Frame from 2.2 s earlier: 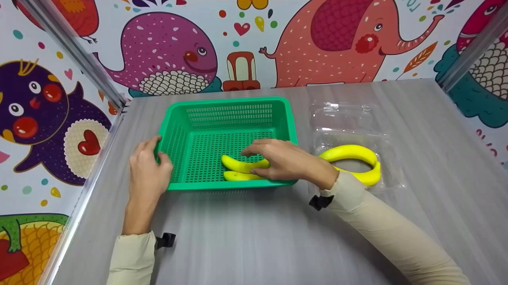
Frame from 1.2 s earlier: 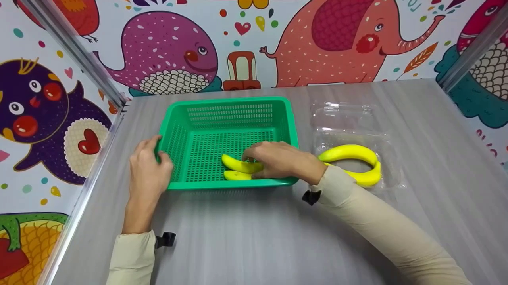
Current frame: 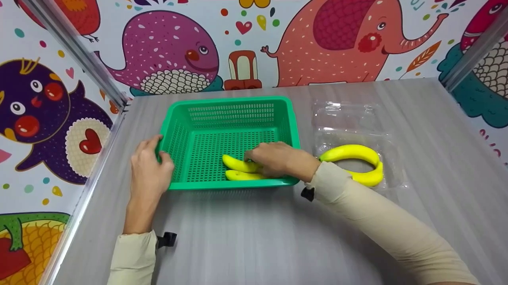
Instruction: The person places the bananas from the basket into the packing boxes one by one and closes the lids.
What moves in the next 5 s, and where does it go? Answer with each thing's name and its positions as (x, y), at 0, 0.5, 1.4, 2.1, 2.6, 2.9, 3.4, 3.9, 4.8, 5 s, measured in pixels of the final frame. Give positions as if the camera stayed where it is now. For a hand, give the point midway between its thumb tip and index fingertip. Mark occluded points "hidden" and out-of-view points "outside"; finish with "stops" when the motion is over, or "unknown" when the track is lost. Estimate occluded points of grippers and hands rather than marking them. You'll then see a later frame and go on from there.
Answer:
yellow banana: (245, 166) (246, 166) (241, 162) (244, 152) (251, 145) (257, 145) (266, 142) (281, 140) (312, 147) (323, 148)
right hand: (249, 169) (248, 169) (245, 165) (248, 157) (256, 152) (261, 152) (270, 150) (285, 148) (314, 153) (323, 155)

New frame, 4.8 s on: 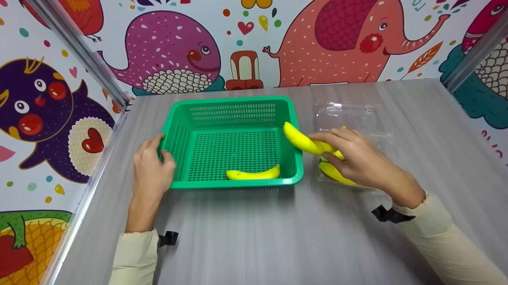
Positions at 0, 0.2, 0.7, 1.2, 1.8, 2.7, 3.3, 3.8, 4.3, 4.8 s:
yellow banana: (314, 146) (324, 148) (343, 153) (350, 154) (350, 153) (350, 157) (348, 163) stops
right hand: (315, 153) (324, 154) (344, 159) (353, 160) (352, 159) (351, 161) (346, 160) (333, 164) (315, 166) (277, 165)

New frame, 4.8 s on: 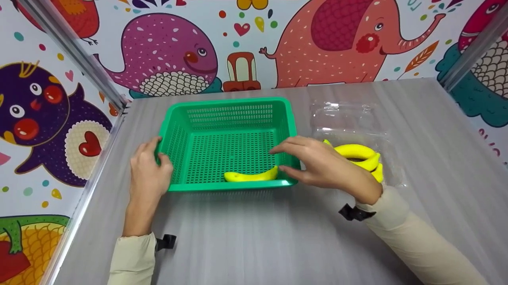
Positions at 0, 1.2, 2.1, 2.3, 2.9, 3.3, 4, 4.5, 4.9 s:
yellow banana: (252, 177) (252, 177) (252, 177) (252, 177) (250, 176) (250, 175) (247, 167) (249, 161) (259, 158)
right hand: (274, 167) (246, 173) (248, 178) (249, 179) (250, 181) (250, 180) (247, 172) (250, 167) (260, 164)

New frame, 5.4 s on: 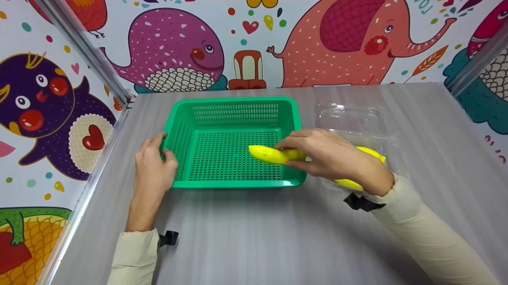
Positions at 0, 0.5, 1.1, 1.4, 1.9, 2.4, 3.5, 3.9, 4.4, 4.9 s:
yellow banana: (280, 156) (298, 157) (319, 163) (330, 165) (349, 167) (351, 171) (354, 174) stops
right hand: (281, 164) (300, 167) (320, 173) (328, 173) (348, 174) (352, 179) (357, 182) (358, 181) (361, 177) (377, 164)

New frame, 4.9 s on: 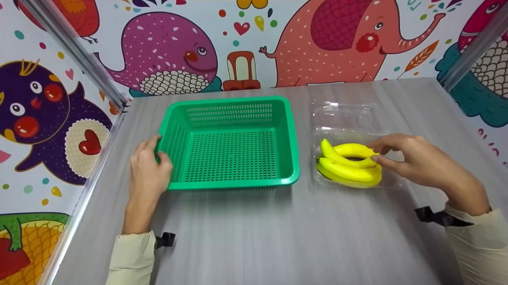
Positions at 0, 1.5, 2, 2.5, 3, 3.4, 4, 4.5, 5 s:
left hand: (161, 146) (197, 134) (258, 131) (290, 131) (314, 123) (328, 112) (329, 105) (325, 122) (321, 126)
right hand: (370, 160) (386, 142) (388, 137) (384, 134) (384, 133) (385, 130) (383, 127) (386, 125) (384, 130)

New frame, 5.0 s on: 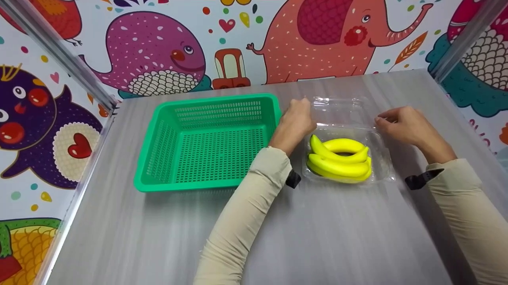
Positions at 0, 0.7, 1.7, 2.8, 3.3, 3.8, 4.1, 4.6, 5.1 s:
clear plastic clamshell box: (344, 139) (344, 136) (345, 130) (345, 129) (346, 132) (347, 139) (348, 147) (347, 150) (347, 153)
left hand: (310, 122) (307, 120) (307, 117) (308, 108) (309, 109) (309, 118) (309, 129) (306, 149) (306, 166)
right hand: (374, 124) (373, 123) (379, 117) (384, 117) (388, 116) (396, 123) (400, 133) (402, 147) (402, 159)

